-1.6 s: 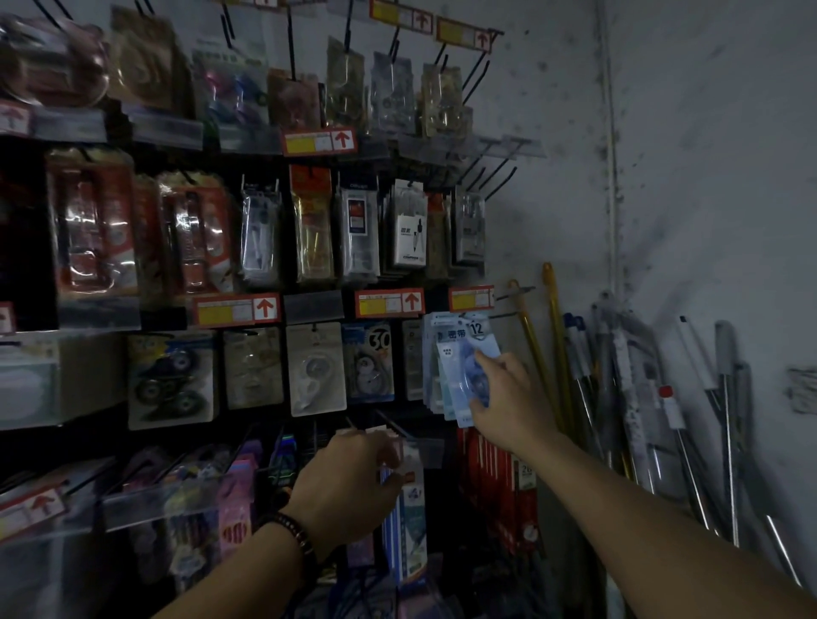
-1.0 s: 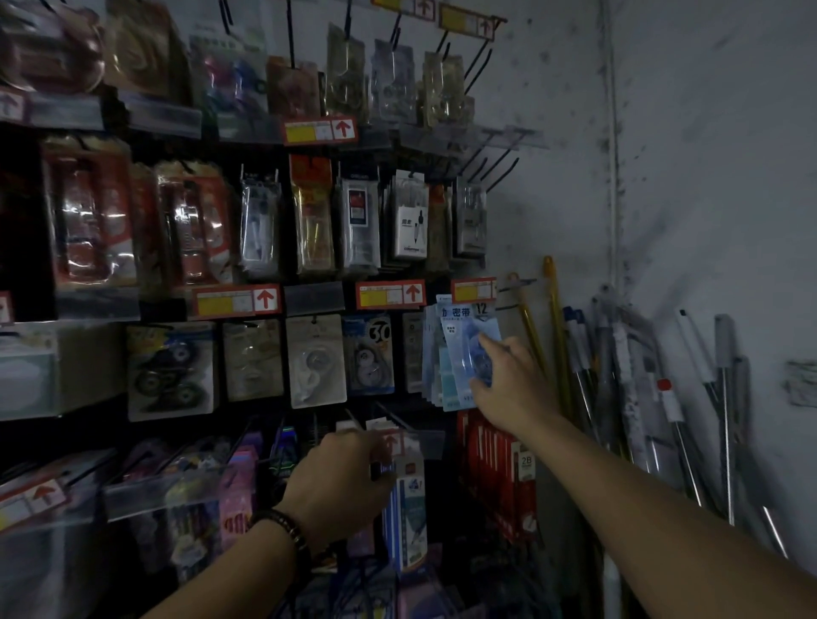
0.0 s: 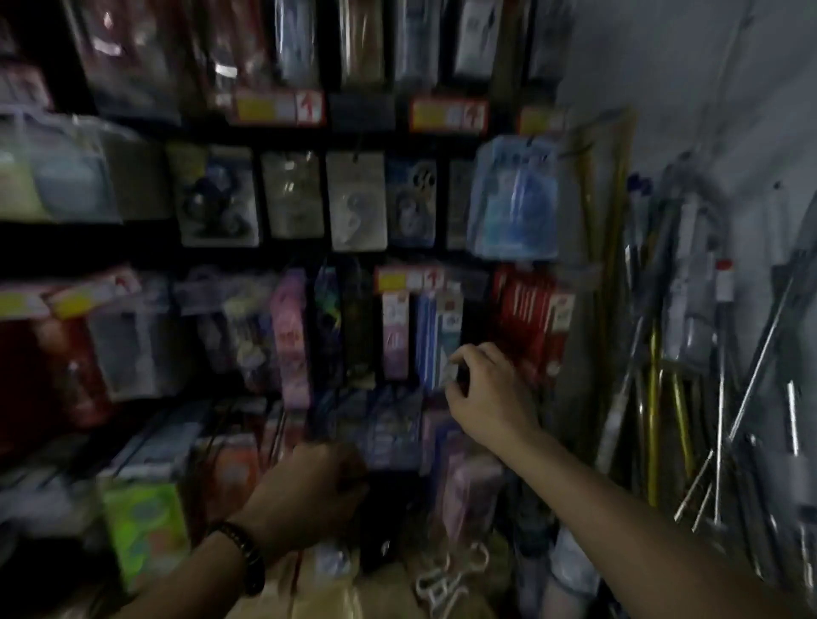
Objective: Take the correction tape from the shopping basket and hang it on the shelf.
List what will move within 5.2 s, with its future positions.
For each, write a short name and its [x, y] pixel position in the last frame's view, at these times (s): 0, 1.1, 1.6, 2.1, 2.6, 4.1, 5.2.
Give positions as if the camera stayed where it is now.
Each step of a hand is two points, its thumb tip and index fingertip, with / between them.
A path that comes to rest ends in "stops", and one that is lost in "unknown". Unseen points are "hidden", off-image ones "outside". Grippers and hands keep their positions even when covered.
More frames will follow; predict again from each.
teal 12 correction tape pack: hidden hidden outside outside outside [381, 482] [508, 262]
blue-white 30 correction tape pack: hidden hidden hidden outside outside [263, 552] [430, 273]
left hand: [366, 487]/[356, 481] outside outside outside outside [281, 553]/[285, 523] [429, 293]/[429, 268]
right hand: [446, 382]/[451, 367] outside outside outside outside [422, 499]/[408, 509] [493, 299]/[518, 252]

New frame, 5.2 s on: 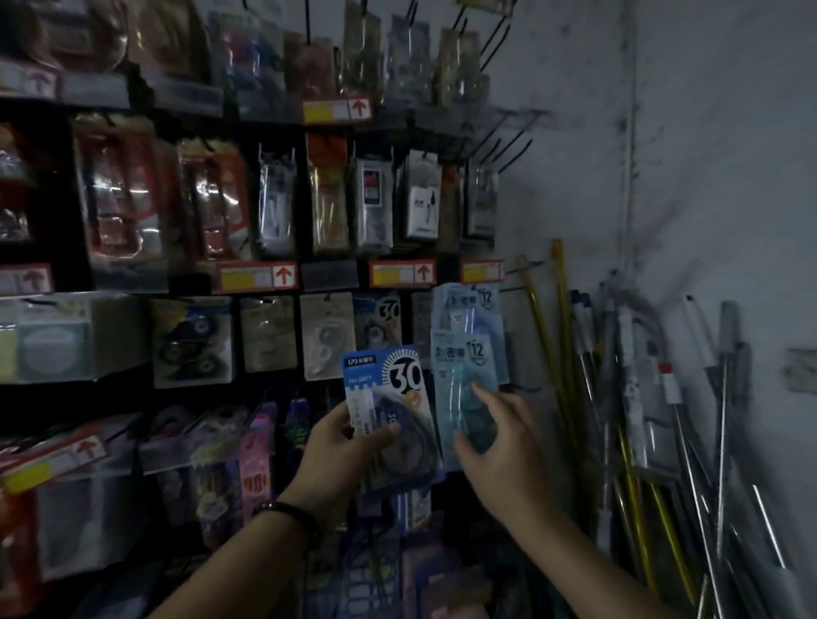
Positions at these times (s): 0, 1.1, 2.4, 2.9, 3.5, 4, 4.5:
teal 12 correction tape pack: [466, 396] [479, 342] [476, 330] stops
blue-white 30 correction tape pack: [393, 419] [374, 395] [405, 346] [400, 342] [401, 322] stops
left hand: [396, 430]/[395, 405] [378, 399]/[374, 380] [364, 422]/[360, 410] [359, 426]/[359, 414] [291, 574]/[291, 568] outside outside
right hand: [456, 429]/[475, 383] [475, 357]/[484, 319] [393, 374]/[412, 321] [389, 366]/[404, 318] [368, 419]/[377, 396] outside outside

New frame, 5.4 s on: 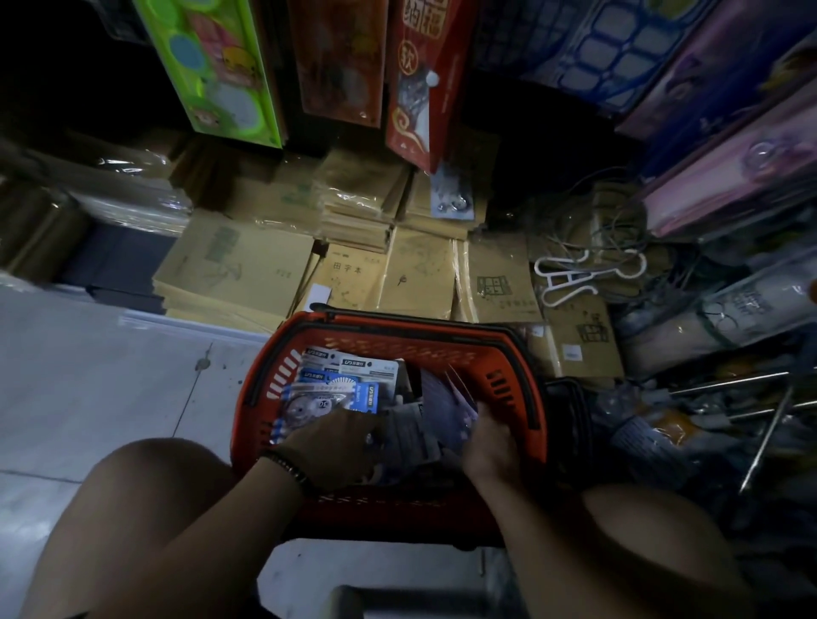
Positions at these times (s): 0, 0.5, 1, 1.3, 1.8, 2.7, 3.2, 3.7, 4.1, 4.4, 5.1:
purple 12 correction tape pack: [447, 411] [456, 405] [434, 426] [582, 406] hidden hidden hidden hidden hidden hidden hidden
left hand: [384, 443]/[385, 435] [409, 449]/[400, 438] [401, 426]/[407, 371] [438, 355]/[451, 282] unknown
right hand: [474, 433]/[479, 405] [485, 429]/[479, 414] [478, 468]/[501, 432] [516, 453]/[650, 315] unknown

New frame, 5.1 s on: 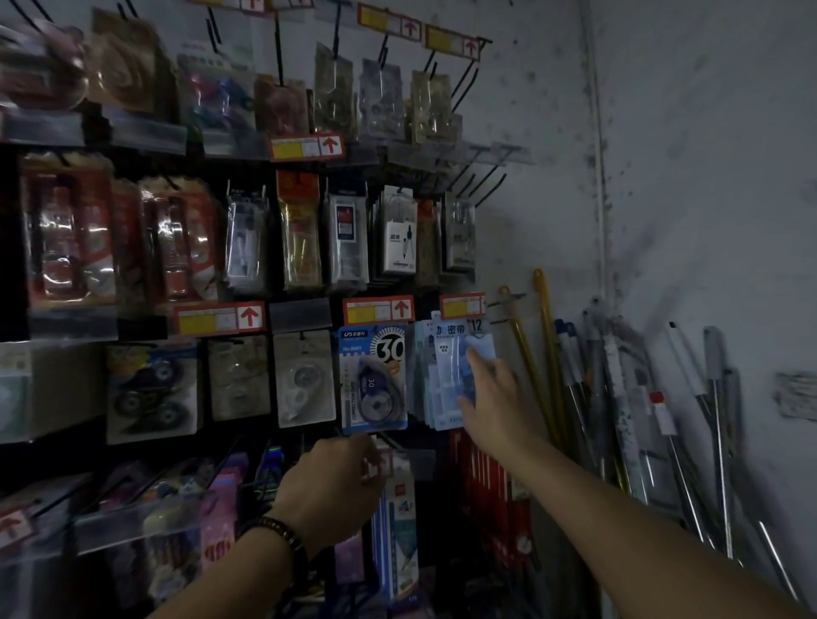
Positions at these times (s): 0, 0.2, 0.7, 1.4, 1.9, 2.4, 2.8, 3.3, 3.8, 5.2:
left hand: [387, 467]/[380, 456] [384, 469]/[379, 458] [383, 483]/[379, 472] outside outside outside outside unknown
right hand: [459, 390]/[475, 340] [460, 389]/[474, 339] [463, 393]/[466, 348] [406, 576]/[406, 552] outside outside outside outside outside outside

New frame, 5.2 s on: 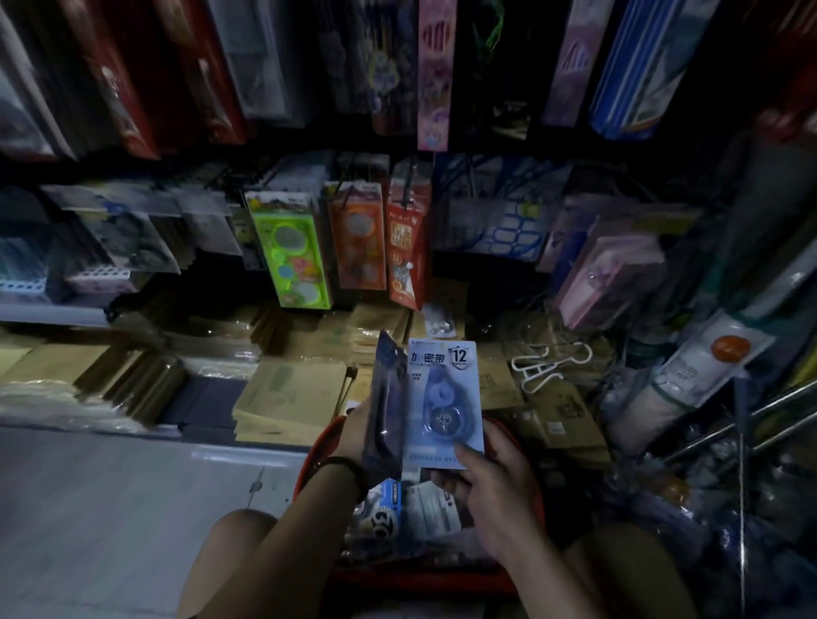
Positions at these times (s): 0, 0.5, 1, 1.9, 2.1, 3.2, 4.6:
light blue 12 correction tape pack: [443, 403] [459, 345] [470, 283] outside outside outside outside
blue-white 30 correction tape pack: [386, 406] [386, 384] [420, 278] outside outside outside outside
left hand: [386, 402]/[399, 403] [402, 331]/[425, 340] [445, 240]/[446, 229] outside outside outside outside
right hand: [454, 446]/[451, 420] [476, 392]/[480, 356] [504, 320]/[518, 281] outside outside outside outside

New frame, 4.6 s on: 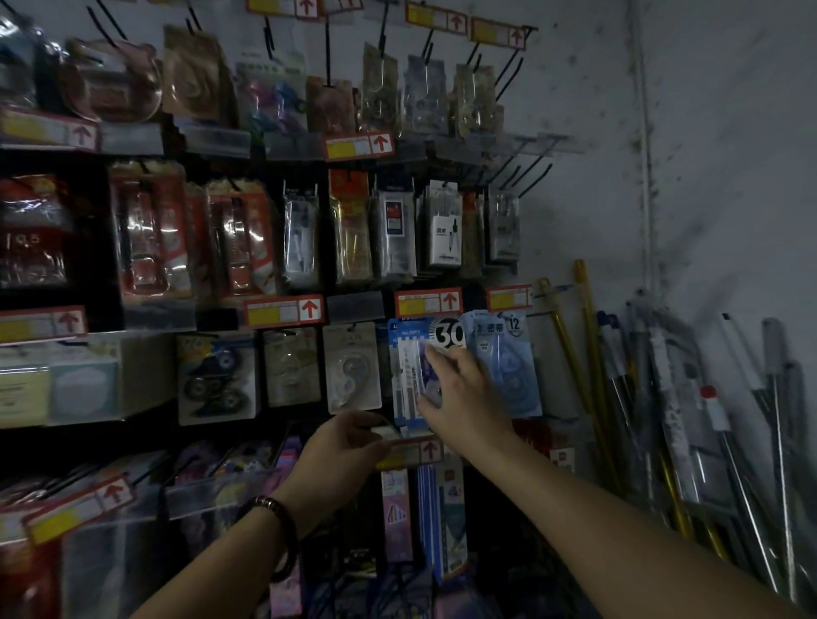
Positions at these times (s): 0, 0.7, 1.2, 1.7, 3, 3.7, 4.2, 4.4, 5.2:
left hand: [385, 441]/[379, 424] [371, 521]/[372, 505] outside outside outside outside outside outside outside
right hand: [419, 392]/[430, 337] [413, 410]/[420, 379] outside outside outside outside outside outside outside

